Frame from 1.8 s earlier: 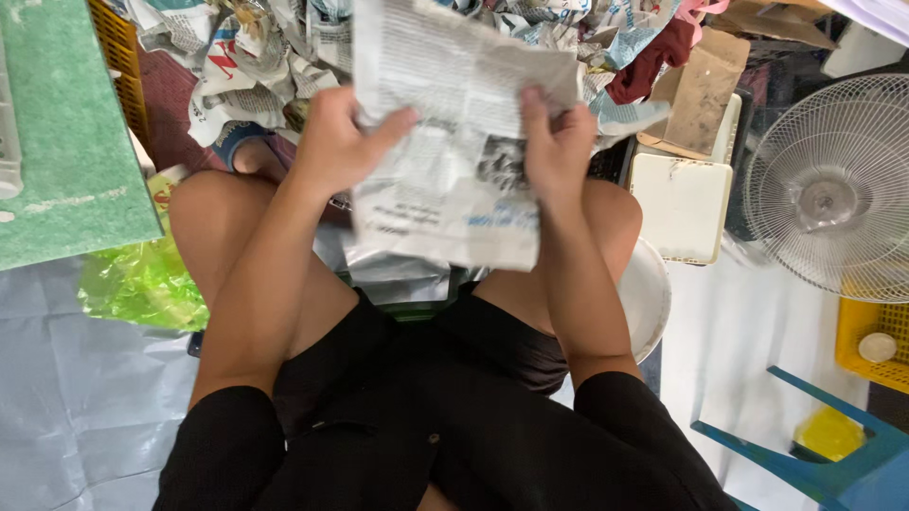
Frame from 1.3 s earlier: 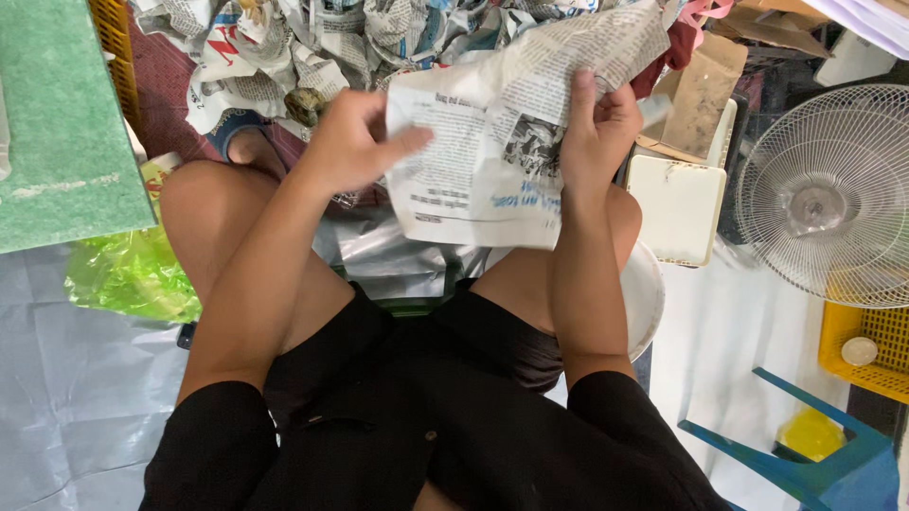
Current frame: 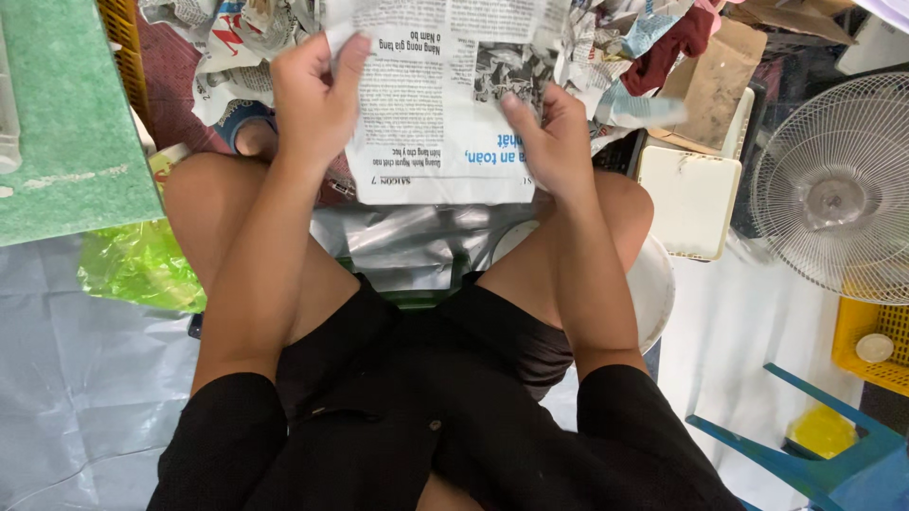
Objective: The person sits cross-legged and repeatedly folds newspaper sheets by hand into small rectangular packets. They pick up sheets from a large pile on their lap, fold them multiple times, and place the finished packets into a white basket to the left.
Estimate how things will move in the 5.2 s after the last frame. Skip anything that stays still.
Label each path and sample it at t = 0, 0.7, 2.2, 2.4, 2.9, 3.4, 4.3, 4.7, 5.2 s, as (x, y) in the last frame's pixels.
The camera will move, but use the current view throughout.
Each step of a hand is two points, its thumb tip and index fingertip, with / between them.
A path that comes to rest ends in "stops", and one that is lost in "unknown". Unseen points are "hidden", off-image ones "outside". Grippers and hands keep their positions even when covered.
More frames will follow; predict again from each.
newspaper sheet with red SAIGON masthead: (443, 99) (470, 123) (456, 144) (457, 146) (452, 158) (478, 154) (479, 156) (495, 163) (433, 173)
left hand: (368, 39)/(371, 44) (380, 76)/(391, 62) (421, 132)/(418, 97) (431, 136)/(424, 116) (424, 129)/(415, 106) (440, 135)/(414, 134) (461, 123)/(429, 122) (421, 103)/(399, 94) (412, 142)/(396, 139)
right hand: (507, 101)/(504, 98) (549, 79)/(551, 71) (503, 103)/(540, 46) (501, 103)/(510, 72) (520, 98)/(514, 91) (555, 96)/(546, 97) (563, 78)/(556, 83) (578, 86)/(564, 95) (513, 137)/(521, 134)

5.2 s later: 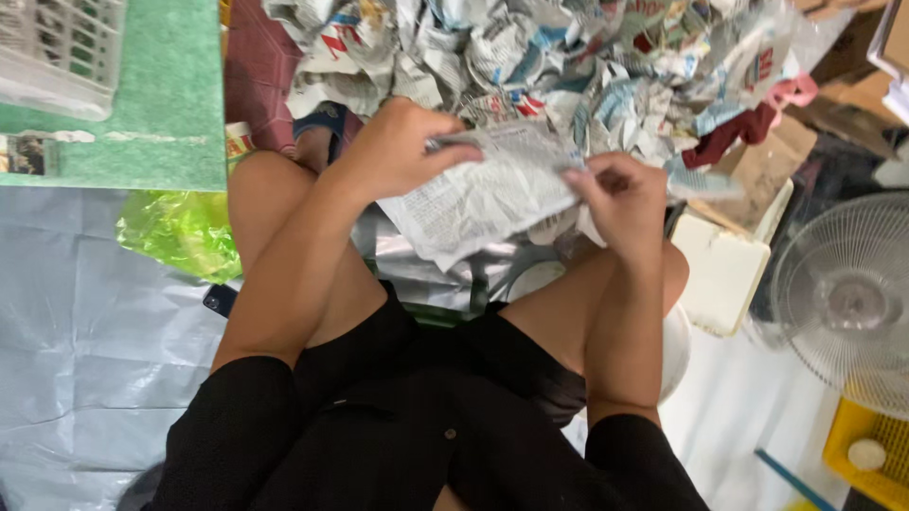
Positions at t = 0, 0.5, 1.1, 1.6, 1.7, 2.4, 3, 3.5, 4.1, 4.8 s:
newspaper sheet with red SAIGON masthead: (486, 192) (502, 146) (492, 126) (498, 156) (499, 167) (487, 172) (512, 173) (502, 215) (514, 147) (513, 159)
left hand: (477, 159)/(459, 154) (474, 122)/(470, 119) (464, 97)/(461, 93) (456, 130)/(473, 117) (448, 133)/(470, 136) (481, 143)/(478, 135) (473, 144)/(465, 141) (499, 208)/(500, 194) (493, 146)/(498, 129) (461, 134)/(488, 140)
right hand: (567, 171)/(575, 170) (535, 158)/(539, 142) (526, 159)/(554, 111) (539, 148)/(544, 129) (547, 140)/(547, 132) (520, 154)/(524, 138) (577, 136)/(567, 129) (521, 174)/(527, 158) (538, 152)/(540, 129) (552, 143)/(542, 122)

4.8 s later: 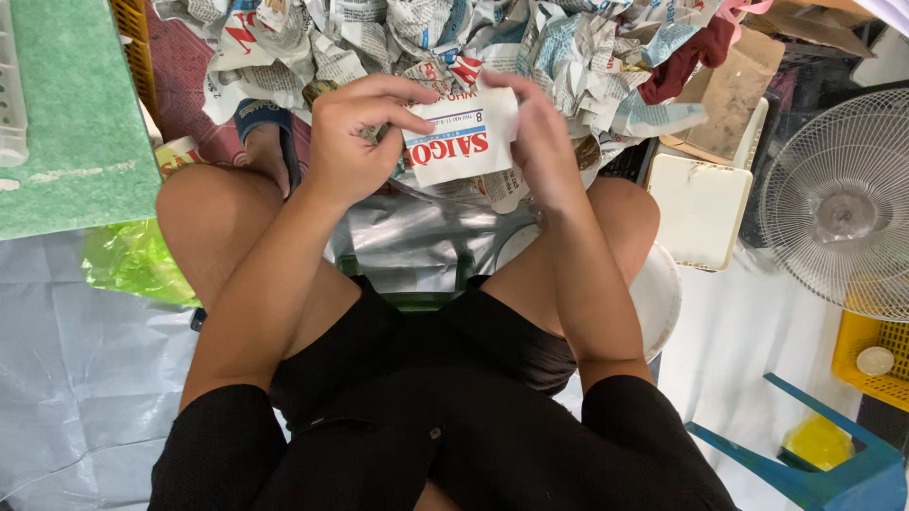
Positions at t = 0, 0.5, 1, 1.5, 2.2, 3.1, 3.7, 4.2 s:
newspaper sheet with red SAIGON masthead: (460, 138) (457, 134) (447, 159) (459, 158) (456, 138) (448, 126) (439, 130) (407, 194)
left hand: (400, 119)/(428, 122) (426, 114)/(430, 98) (446, 131)/(443, 116) (444, 137)/(451, 116) (437, 129)/(437, 115) (398, 115)/(428, 98) (422, 115)/(425, 102) (386, 190)/(385, 176)
right hand: (500, 114)/(486, 93) (496, 105)/(490, 103) (476, 121)/(468, 117) (501, 105)/(488, 114) (474, 133)/(480, 104) (472, 117)/(462, 101) (464, 122)/(453, 104) (426, 181)/(421, 168)

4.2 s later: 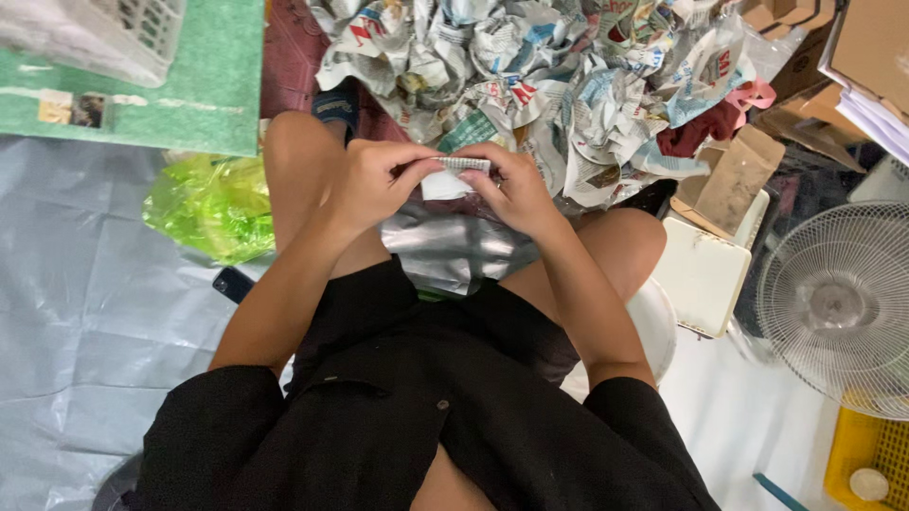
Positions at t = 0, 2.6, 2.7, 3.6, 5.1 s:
newspaper sheet with colour photos: (438, 64) (438, 64) (438, 64) (438, 64) (427, 16)
right hand: (467, 171)/(466, 160) (386, 219)/(377, 213) (389, 208)/(380, 201) (426, 186)/(418, 178) (431, 187)/(422, 178)

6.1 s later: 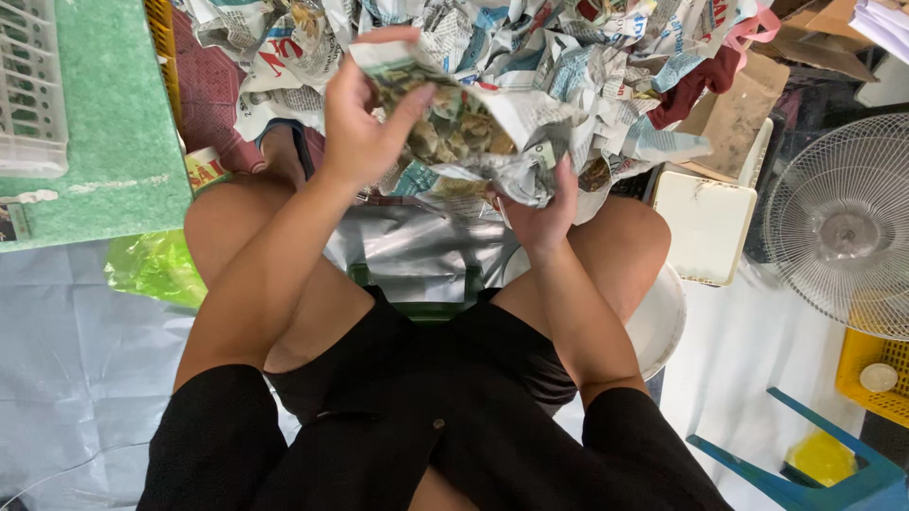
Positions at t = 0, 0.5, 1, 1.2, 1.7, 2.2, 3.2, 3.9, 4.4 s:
newspaper sheet with colour photos: (476, 125) (476, 130) (474, 138) (476, 142) (476, 143) (564, 102) (470, 188) (426, 143) (406, 163)
brown ceramic cup with white interior: hidden hidden (449, 152) (451, 162) (435, 154) (420, 134) (384, 83) stops
left hand: (432, 95)/(412, 35) (437, 153)/(460, 111) (448, 192)/(459, 114) (464, 206)/(468, 118) (449, 205)/(451, 110) unknown
right hand: (566, 160)/(529, 136) (572, 153)/(531, 125) (559, 144)/(519, 126) (547, 142)/(505, 139) (541, 143)/(502, 149) (666, 125)/(640, 92) (531, 144)/(511, 163) (537, 138)/(579, 96) (588, 139)/(598, 137)

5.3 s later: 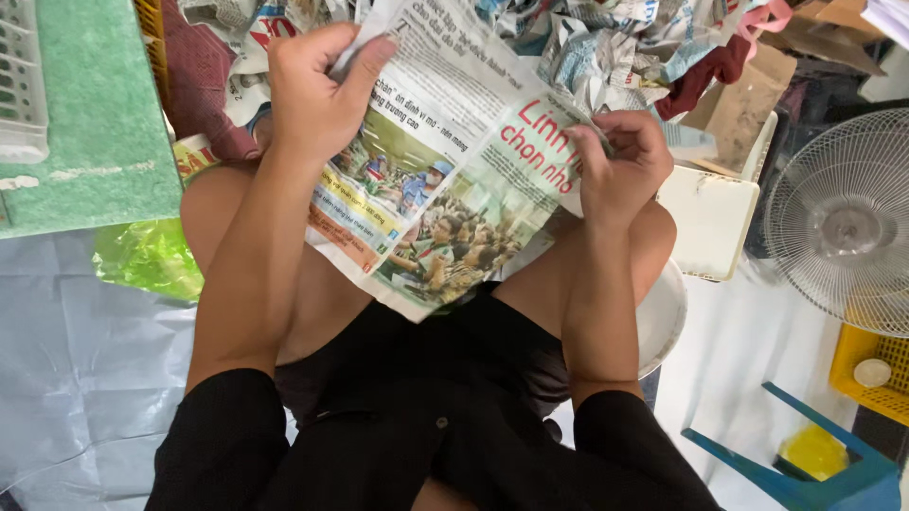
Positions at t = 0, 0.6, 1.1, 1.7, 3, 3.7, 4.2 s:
newspaper sheet with colour photos: (440, 163) (434, 117) (492, 123) (461, 153) (479, 184) (465, 171) (438, 198)
left hand: (388, 45)/(360, 66) (322, 11)/(329, 24) (404, 96)/(402, 76) (341, 90)/(363, 94) (474, 173)/(471, 149) (419, 119)/(399, 108) (440, 128)/(412, 130)
right hand: (581, 132)/(599, 128) (529, 123)/(534, 115) (583, 110)/(570, 106) (586, 130)/(576, 108) (502, 176)/(522, 133) (657, 123)/(639, 118) (507, 239)/(524, 114)

